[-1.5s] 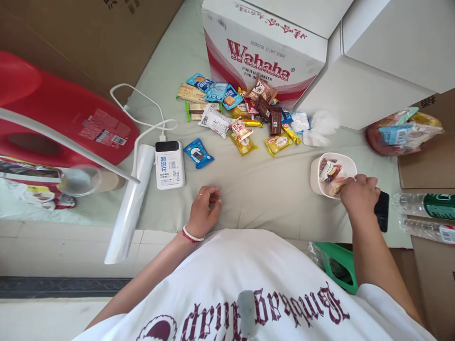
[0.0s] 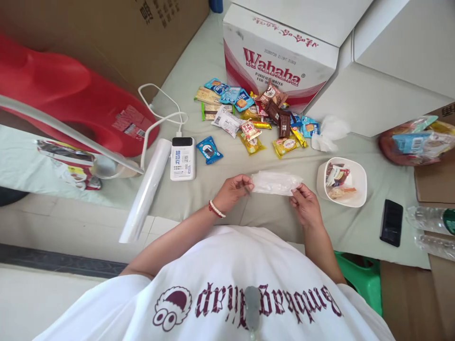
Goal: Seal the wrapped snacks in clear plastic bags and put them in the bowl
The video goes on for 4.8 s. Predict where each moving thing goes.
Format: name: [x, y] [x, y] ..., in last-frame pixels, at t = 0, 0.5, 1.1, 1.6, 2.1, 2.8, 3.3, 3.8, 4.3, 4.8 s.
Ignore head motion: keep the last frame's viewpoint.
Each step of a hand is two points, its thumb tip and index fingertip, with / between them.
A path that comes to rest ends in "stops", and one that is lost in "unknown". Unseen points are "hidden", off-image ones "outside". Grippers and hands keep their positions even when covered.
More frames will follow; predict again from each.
clear plastic bag: [275, 183] [258, 177] [257, 178] [262, 188] [255, 179] [259, 179] [257, 185] [262, 192] [254, 184] [250, 191]
left hand: [257, 187]/[251, 187] [257, 201]/[257, 203] [236, 175]/[233, 180] [242, 183]/[238, 188] [266, 202]/[260, 204] [256, 201]/[243, 199] [263, 189]/[255, 192] [248, 194]/[243, 195] [237, 184]/[232, 190] [235, 187]/[231, 196]
right hand: [290, 189]/[291, 190] [259, 189]/[258, 188] [286, 188]/[288, 192] [288, 199]/[291, 201] [274, 207]/[272, 199] [266, 187]/[269, 192] [266, 191]/[265, 194] [287, 191]/[285, 194] [267, 198]/[263, 195] [272, 204]/[270, 200]

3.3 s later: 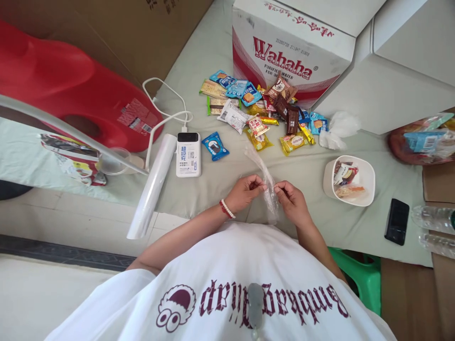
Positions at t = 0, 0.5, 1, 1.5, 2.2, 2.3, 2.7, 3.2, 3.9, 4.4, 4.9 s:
clear plastic bag: [267, 183] [270, 190] [261, 182] [258, 188] [253, 195] [257, 191] [261, 187] [265, 196] [266, 179] [271, 179] [264, 181]
left hand: [273, 187]/[263, 190] [256, 192]/[251, 192] [245, 181]/[240, 187] [243, 185]/[239, 193] [240, 186]/[229, 171] [257, 183]/[242, 163] [244, 165]/[241, 161] [275, 168]/[271, 172] [242, 152]/[238, 156] [258, 178]/[256, 175] [254, 168]/[253, 169]
right hand: [274, 189]/[273, 192] [295, 189]/[293, 193] [274, 196]/[270, 193] [280, 202]/[277, 198] [271, 174]/[271, 174] [270, 175]/[269, 175] [281, 177]/[279, 175] [278, 182]/[273, 174] [301, 159]/[299, 165] [296, 162]/[297, 158] [274, 178]/[283, 165]

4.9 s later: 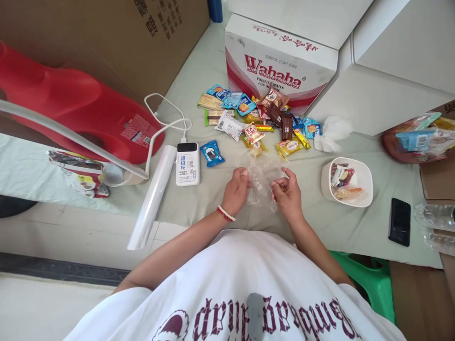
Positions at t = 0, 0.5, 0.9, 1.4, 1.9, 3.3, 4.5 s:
clear plastic bag: [262, 186] [262, 183] [267, 187] [261, 195] [261, 195] [260, 188] [249, 186]
white snack packet: [230, 127] [230, 127] [230, 127] [226, 122] [224, 132] [261, 187] [256, 186]
left hand: [250, 174]/[250, 174] [230, 177]/[225, 170] [231, 197]/[246, 188] [247, 212]/[246, 189] [247, 213]/[248, 188] [225, 191]/[227, 193] [230, 172]/[227, 167]
right hand: [271, 183]/[280, 170] [291, 191]/[296, 186] [294, 206]/[295, 194] [230, 134]/[232, 120] [233, 141]/[233, 131] [294, 197]/[288, 198] [267, 199]/[252, 196]

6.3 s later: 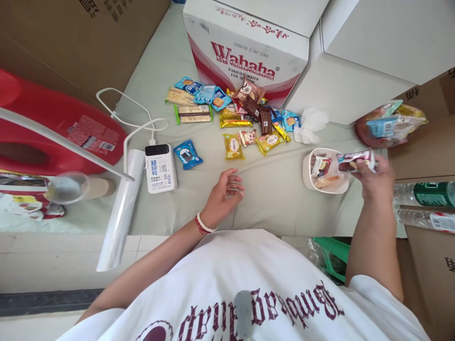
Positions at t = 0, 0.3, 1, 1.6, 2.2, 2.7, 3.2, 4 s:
clear plastic bag: [355, 161] [345, 164] [325, 169] stops
white snack packet: [355, 161] [345, 164] [326, 170] stops
clear plastic bag: hidden hidden hidden [275, 162] [260, 176] [251, 174] [253, 175] [240, 170]
left hand: [244, 192]/[241, 172] [227, 196]/[229, 186] [220, 200]/[221, 197] [236, 192]/[236, 190] [223, 181]/[221, 184] [225, 179]/[222, 184] [241, 191]/[235, 182] [224, 169]/[223, 179]

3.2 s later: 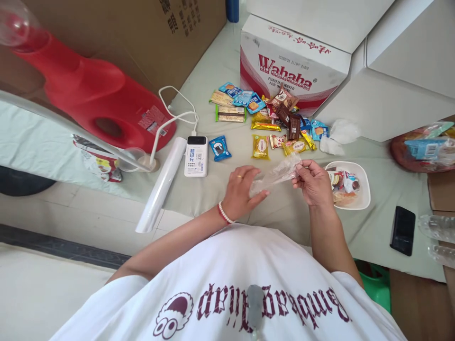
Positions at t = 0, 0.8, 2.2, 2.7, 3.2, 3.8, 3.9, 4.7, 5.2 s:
clear plastic bag: [276, 174] [263, 168] [268, 183] [260, 181] [266, 184] [256, 191] [256, 194] [261, 195] [261, 195]
dark brown wrapped snack bar: [294, 127] [294, 127] [294, 127] [294, 127] [294, 127] [294, 127] [294, 127] [294, 127] [289, 115]
left hand: [262, 187]/[258, 178] [249, 164]/[246, 174] [267, 174]/[263, 180] [228, 177]/[222, 173] [246, 181]/[249, 180] [221, 215]/[234, 210] [225, 210]/[235, 206] [239, 216]/[245, 192] [240, 217]/[244, 192]
right hand: [296, 165]/[299, 166] [278, 176]/[279, 180] [281, 183]/[279, 184] [293, 188]/[292, 189] [289, 186]/[289, 188] [295, 180]/[295, 177] [293, 180]/[291, 173] [299, 137]/[304, 138] [287, 126]/[297, 110]

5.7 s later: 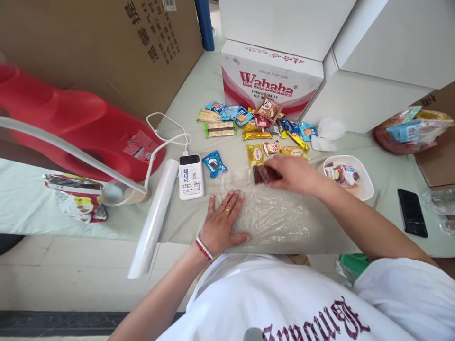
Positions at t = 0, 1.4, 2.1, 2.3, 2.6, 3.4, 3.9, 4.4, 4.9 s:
clear plastic bag: [269, 208] [263, 195] [263, 193] [252, 199] [270, 200] [259, 193] [330, 179] [348, 164] [342, 171]
dark brown wrapped snack bar: [266, 174] [261, 199] [261, 199] [251, 200] [262, 201] [260, 192] [328, 178] [347, 163] [342, 171]
left hand: [249, 233]/[244, 198] [227, 195]/[226, 198] [239, 190]/[237, 186] [231, 192]/[232, 191] [248, 195]/[252, 196] [257, 198]/[253, 198] [260, 215]/[255, 202] [241, 219]/[242, 214] [241, 221]/[245, 219]
right hand: [268, 182]/[268, 168] [290, 185]/[289, 183] [252, 175]/[255, 180] [257, 205]/[247, 200] [262, 212]/[249, 204] [266, 203]/[257, 195] [334, 186]/[344, 172] [360, 162]/[357, 166] [332, 145]/[333, 143]

